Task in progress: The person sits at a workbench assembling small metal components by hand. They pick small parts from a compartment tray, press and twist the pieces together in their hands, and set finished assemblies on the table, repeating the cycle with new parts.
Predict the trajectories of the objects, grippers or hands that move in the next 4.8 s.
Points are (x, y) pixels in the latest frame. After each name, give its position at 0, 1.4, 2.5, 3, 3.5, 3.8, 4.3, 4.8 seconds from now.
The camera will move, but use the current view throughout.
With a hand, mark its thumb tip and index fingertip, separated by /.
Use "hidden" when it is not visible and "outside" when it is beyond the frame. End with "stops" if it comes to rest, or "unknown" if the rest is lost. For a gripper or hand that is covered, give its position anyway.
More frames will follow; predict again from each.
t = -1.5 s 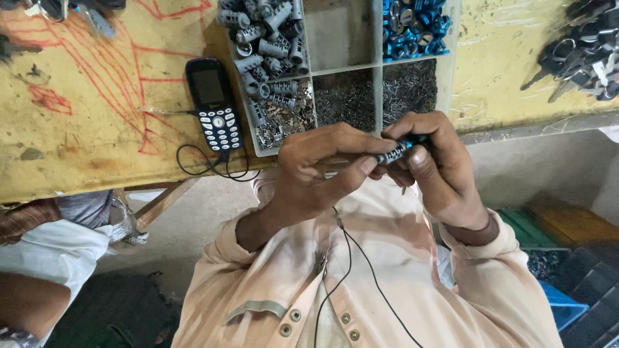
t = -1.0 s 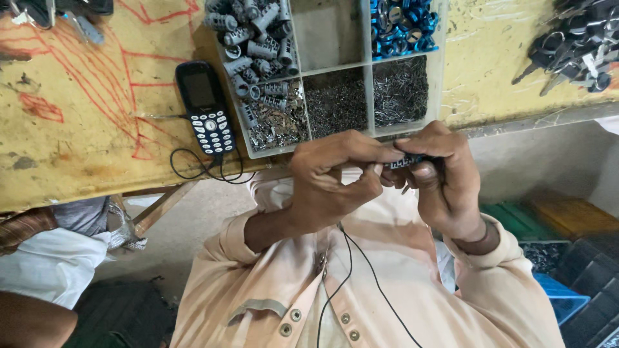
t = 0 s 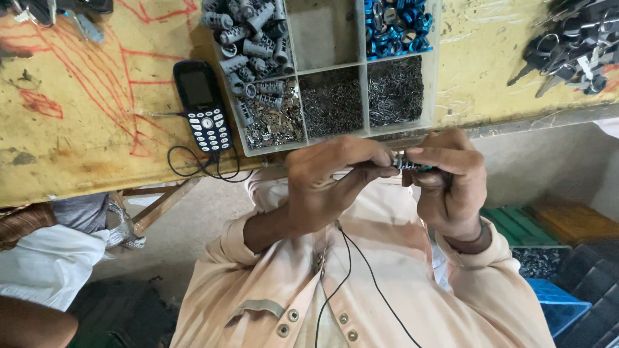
blue-capped lock cylinder with black keys: (412, 163) (393, 181) hidden hidden outside (470, 89) stops
left hand: (388, 168)/(383, 156) (337, 187)/(336, 142) (296, 137)/(294, 120) (294, 126)/(291, 115) (292, 139)/(288, 123) (274, 144)/(281, 122) (283, 138)/(287, 118) (290, 141)/(284, 123)
right hand: (424, 165)/(426, 152) (423, 191)/(380, 187) unknown

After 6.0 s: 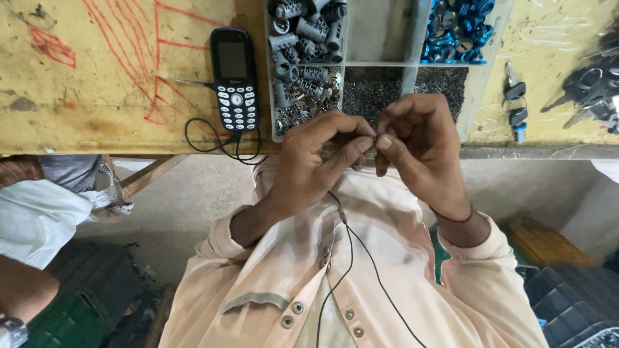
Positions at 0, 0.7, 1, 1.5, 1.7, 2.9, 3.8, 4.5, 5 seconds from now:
grey lock cylinder: hidden hidden hidden hidden hidden (369, 113) (372, 151) (378, 144) (372, 164)
left hand: (365, 144)/(367, 134) (366, 142)/(368, 134) (394, 180)/(397, 164) (392, 160)/(396, 148) (390, 155)/(398, 150) (368, 208)/(371, 197) (360, 159)/(358, 157) (367, 162)/(365, 145) (369, 170)/(372, 161)
right hand: (380, 138)/(397, 110) (389, 126)/(397, 105) (440, 113)/(451, 110) (414, 150)/(427, 141) (399, 163)/(408, 153) (364, 123)/(371, 105) (393, 153)/(377, 142) (379, 155)/(377, 130) (473, 1)/outside

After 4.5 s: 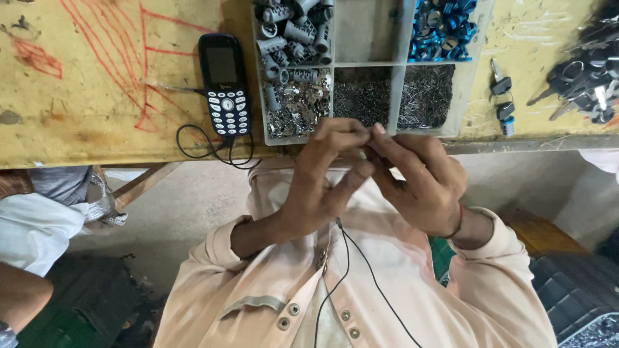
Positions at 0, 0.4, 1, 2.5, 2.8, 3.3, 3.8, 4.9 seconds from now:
blue-capped lock cylinder with black keys: (505, 108) (505, 108) (505, 108) (479, 151) (384, 170) hidden hidden hidden
grey lock cylinder: (370, 143) (366, 163) (369, 145) (365, 155) hidden hidden hidden hidden
left hand: (360, 161)/(357, 144) (363, 170)/(365, 160) (358, 157)/(365, 145) (369, 161)/(372, 144) (361, 162)/(362, 155) (366, 178)/(363, 162) (307, 130)/(308, 119) (341, 126)/(340, 112)
right hand: (372, 154)/(369, 129) outside (397, 149)/(391, 146) (461, 125)/(460, 112) (392, 163)/(381, 123) (395, 188)/(372, 133) (383, 109)/(381, 89) (357, 120)/(364, 104)

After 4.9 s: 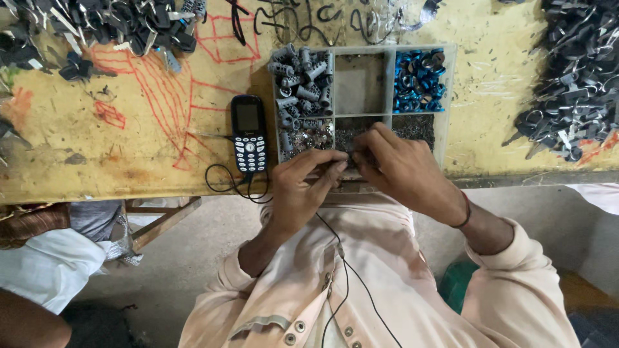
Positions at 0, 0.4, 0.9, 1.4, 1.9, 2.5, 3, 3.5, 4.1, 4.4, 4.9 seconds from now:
left hand: (343, 166)/(343, 154) (355, 163)/(357, 152) (354, 167)/(358, 156) (354, 162)/(357, 152) (356, 173)/(360, 160) (358, 176)/(363, 163) (359, 183)/(367, 170) (358, 191)/(358, 182) (366, 193)/(370, 186) (363, 198)/(366, 191) (352, 217)/(357, 211)
right hand: (358, 161)/(363, 148) (367, 161)/(368, 158) (370, 162)/(365, 160) (372, 161)/(364, 158) (371, 169)/(364, 165) (374, 175)/(365, 177) (375, 177)/(371, 176) (394, 158)/(401, 151) (380, 202)/(383, 191) (379, 204)/(381, 197) (369, 204)/(365, 187)

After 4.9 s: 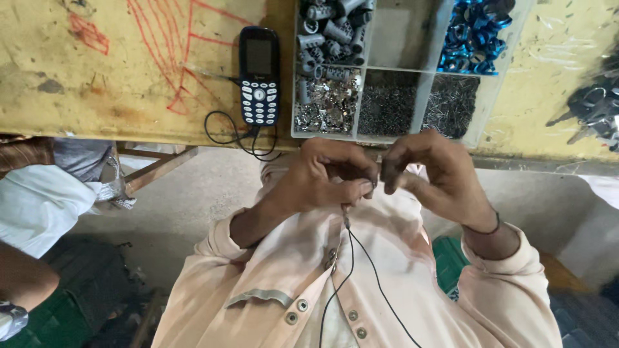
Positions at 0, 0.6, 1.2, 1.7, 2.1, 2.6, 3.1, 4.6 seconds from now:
grey lock cylinder: hidden hidden (371, 155) (369, 157) (368, 157) (384, 164) (390, 156) (369, 147)
blue lock cap: hidden hidden hidden hidden hidden hidden (398, 157) (377, 148)
left hand: (364, 186)/(369, 181) (361, 190)/(362, 186) (357, 167)/(357, 162) (365, 176)/(354, 172) (369, 165)/(361, 161) (373, 169)/(377, 160) (379, 168)/(379, 159) (368, 151)/(378, 135)
right hand: (385, 175)/(384, 156) (313, 108)/(314, 84) (379, 157)/(371, 140) (399, 170)/(377, 158) (408, 169)/(383, 154) (485, 23)/(504, 23) (412, 168)/(402, 145) unknown

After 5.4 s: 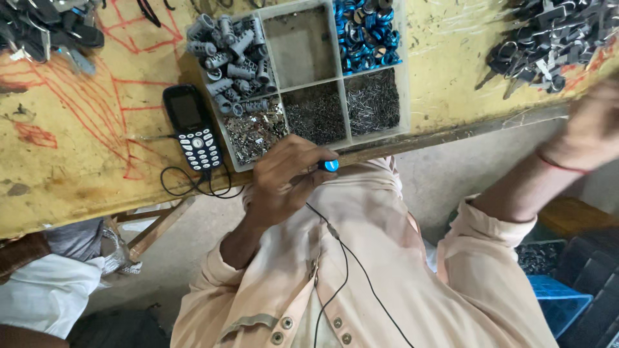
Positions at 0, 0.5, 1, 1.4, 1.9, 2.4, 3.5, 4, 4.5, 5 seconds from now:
grey lock cylinder: (322, 166) (329, 160) (327, 182) (326, 198) (507, 62) (457, 33) stops
blue lock cap: (332, 165) (337, 160) (333, 170) (344, 203) (394, 133) (458, 45) stops
pair of black-headed keys: hidden (363, 149) (404, 126) (441, 106) (494, 77) (464, 65) stops
left hand: (334, 173)/(332, 155) (327, 169)/(333, 148) (326, 179)/(324, 160) (344, 210)/(338, 193) (309, 162)/(296, 130) (271, 141)/(268, 143) (281, 154)/(275, 147) (314, 141)/(318, 131) (330, 145)/(329, 131) (315, 150)/(318, 139)
right hand: (499, 44)/(512, 37) (366, 145)/(365, 132) (347, 170)/(335, 143) (353, 209)/(330, 178) (452, 92)/(482, 38) (321, 133)/(322, 119) (333, 132)/(332, 121) (351, 127)/(350, 124) (344, 138)/(340, 137) (338, 139)/(336, 129)

